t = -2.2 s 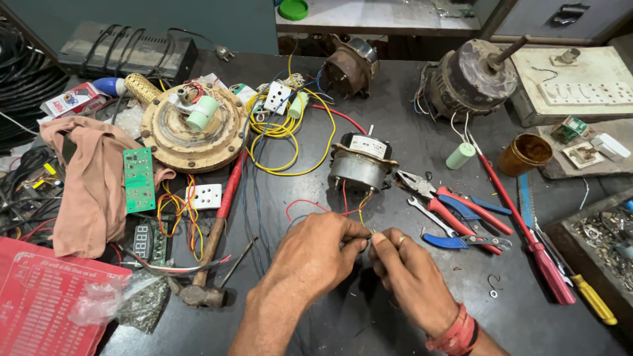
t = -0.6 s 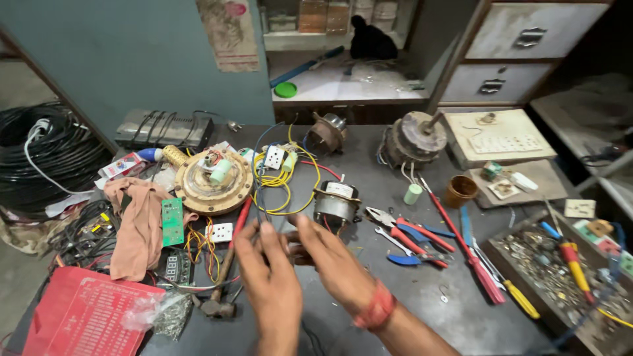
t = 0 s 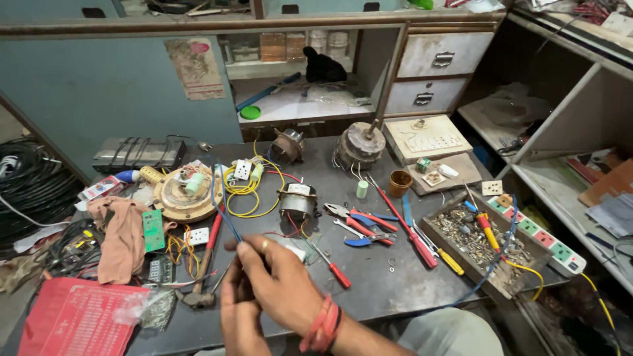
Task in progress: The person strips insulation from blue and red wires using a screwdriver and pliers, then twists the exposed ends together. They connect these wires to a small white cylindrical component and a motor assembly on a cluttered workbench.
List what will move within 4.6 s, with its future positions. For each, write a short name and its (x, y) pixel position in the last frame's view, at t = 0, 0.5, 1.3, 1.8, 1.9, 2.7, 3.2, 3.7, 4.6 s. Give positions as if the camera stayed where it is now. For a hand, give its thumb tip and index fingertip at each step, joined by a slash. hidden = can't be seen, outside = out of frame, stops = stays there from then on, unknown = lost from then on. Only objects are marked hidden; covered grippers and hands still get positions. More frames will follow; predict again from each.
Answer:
blue test lead wire: (235, 235) (275, 284) (258, 266) (252, 228) (252, 233) (251, 249) stops
blue test lead wire: (238, 237) (295, 315) (439, 234) (428, 226) (430, 222) (419, 231) (417, 231) (417, 233) (412, 234)
left hand: (249, 294)/(243, 260) (279, 299)/(284, 291) (254, 286)/(260, 270) (247, 237)/(238, 243) (250, 235)/(242, 235) (248, 255)/(239, 253) stops
right hand: (243, 251)/(234, 251) (312, 328)/(313, 312) (430, 240)/(425, 229) (438, 236)/(432, 231) (432, 229)/(426, 223) (424, 237)/(423, 230) (421, 239)/(420, 231) (419, 240)/(419, 230) (413, 243)/(415, 234)

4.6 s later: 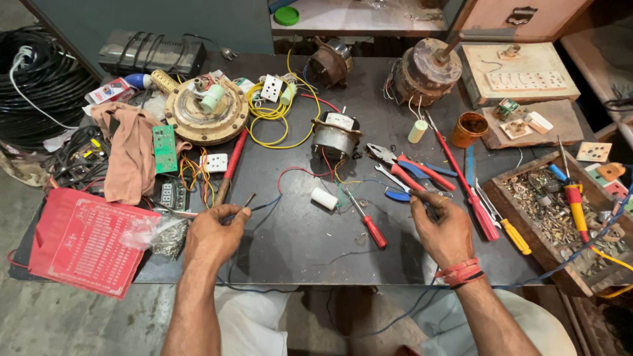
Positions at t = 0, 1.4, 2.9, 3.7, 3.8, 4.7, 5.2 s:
blue test lead wire: (412, 193) (383, 191) (372, 184) stops
right hand: (413, 202)/(416, 194) (385, 201)/(386, 188) (374, 193)/(375, 183) stops

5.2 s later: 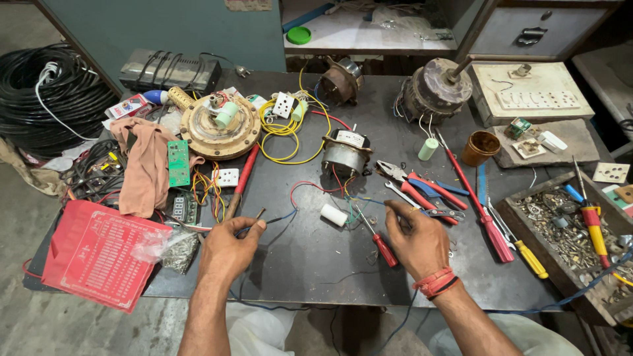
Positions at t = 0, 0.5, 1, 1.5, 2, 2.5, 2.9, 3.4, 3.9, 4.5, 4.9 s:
blue test lead wire: (386, 204) (385, 204) (385, 204) (385, 204) (426, 198) (423, 200) (418, 203) stops
right hand: (388, 212)/(389, 204) (387, 212)/(389, 206) (387, 213)/(388, 205) (386, 213)/(388, 205) (427, 204)/(428, 198) (428, 209)/(430, 203) (423, 210)/(426, 203) stops

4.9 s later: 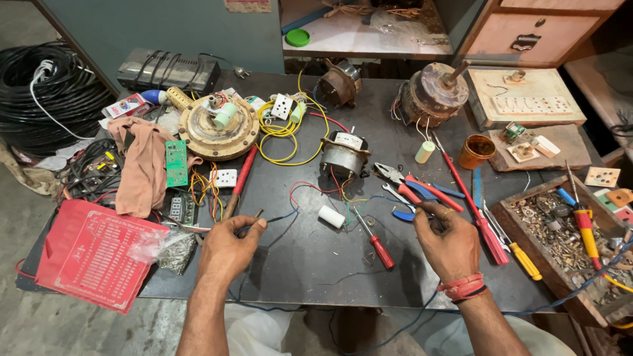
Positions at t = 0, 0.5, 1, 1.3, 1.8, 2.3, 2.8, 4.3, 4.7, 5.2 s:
blue test lead wire: (268, 221) (258, 217) (307, 215) (311, 215) (312, 216) (300, 217) (274, 219) (273, 221) (266, 212) (289, 197)
blue test lead wire: (415, 205) (415, 204) (414, 205) (414, 206) (414, 206) (415, 207) (413, 206) (412, 207) (445, 211) (294, 202)
left hand: (264, 223)/(255, 223) (248, 217)/(238, 226) (302, 218)/(296, 218) (305, 219)/(298, 220) (306, 219)/(300, 218) (294, 218)/(287, 219) (269, 220)/(256, 219) (268, 222)/(255, 221) (262, 214)/(252, 218) (286, 210)/(291, 206)
right hand: (418, 213)/(423, 206) (419, 213)/(422, 207) (418, 214)/(421, 208) (417, 213)/(420, 207) (417, 214)/(421, 207) (418, 214)/(421, 208) (415, 214)/(420, 207) (415, 214)/(419, 208) (435, 204)/(439, 203) (292, 210)/(297, 196)

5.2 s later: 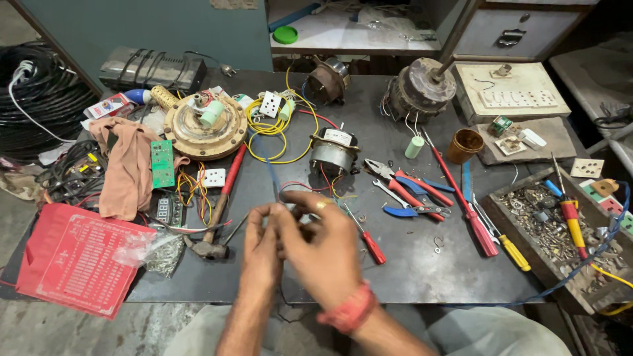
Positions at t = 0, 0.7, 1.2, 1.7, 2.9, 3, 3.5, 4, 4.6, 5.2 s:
small red-handled screwdriver: (365, 235) (361, 235) (391, 219) (385, 226) (383, 209) (380, 209) (376, 213) (366, 215) (376, 209) (371, 215)
blue test lead wire: (277, 196) (269, 214) (291, 217) (305, 225) (295, 217) (293, 216) (288, 213) (288, 212) (291, 211) (282, 214)
blue test lead wire: (282, 201) (270, 214) (294, 217) (308, 225) (297, 217) (296, 216) (291, 212) (291, 212) (293, 211) (285, 214)
left hand: (274, 209)/(279, 205) (302, 204)/(279, 219) (329, 213)/(301, 230) (339, 223)/(324, 234) (315, 200)/(315, 222) (313, 198)/(313, 220) (308, 195)/(308, 216) (308, 194)/(309, 216) (311, 195)/(309, 217) (294, 197)/(302, 220)
right hand: (278, 208)/(283, 194) (365, 258)/(379, 251) (399, 235)/(405, 231) (392, 238)/(399, 235) (393, 221)/(398, 212) (391, 221)/(394, 213) (388, 225)/(390, 223) (374, 227)/(378, 216) (384, 220)/(389, 214) (350, 226)/(353, 223)

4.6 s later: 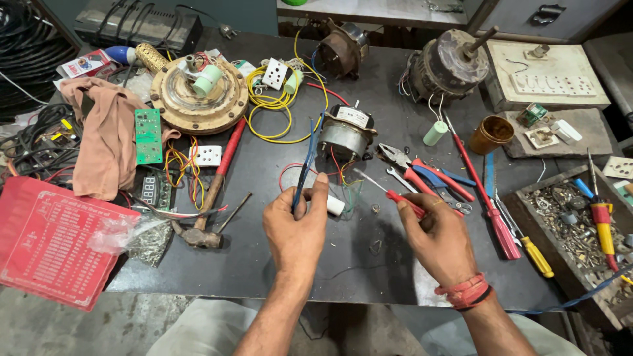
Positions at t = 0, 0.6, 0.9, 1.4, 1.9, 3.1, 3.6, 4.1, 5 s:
white cylindrical capacitor: (333, 205) (333, 205) (330, 194) (331, 194) (333, 194) (341, 183) (339, 187) hidden hidden
blue test lead wire: (298, 195) (287, 198) (275, 192) (300, 200) (303, 201) (306, 194) (310, 193) (316, 195) (316, 198)
blue test lead wire: (300, 195) (290, 198) (278, 192) (302, 200) (305, 201) (308, 194) (312, 193) (318, 195) (319, 198)
left hand: (322, 178)/(318, 203) (301, 178)/(309, 205) (280, 179)/(318, 206) (331, 182)/(328, 187) (333, 184)/(331, 186) (333, 181)/(330, 187) (333, 182)/(330, 182) (335, 184)/(333, 183) (330, 184)/(325, 180)
right hand: (401, 209)/(405, 201) (361, 213)/(363, 208) (348, 200)/(349, 199) (346, 197)/(339, 193) (340, 202)/(334, 196) (352, 194)/(350, 176) (361, 179)/(361, 173) (347, 177)/(345, 181) (343, 179)/(343, 178)

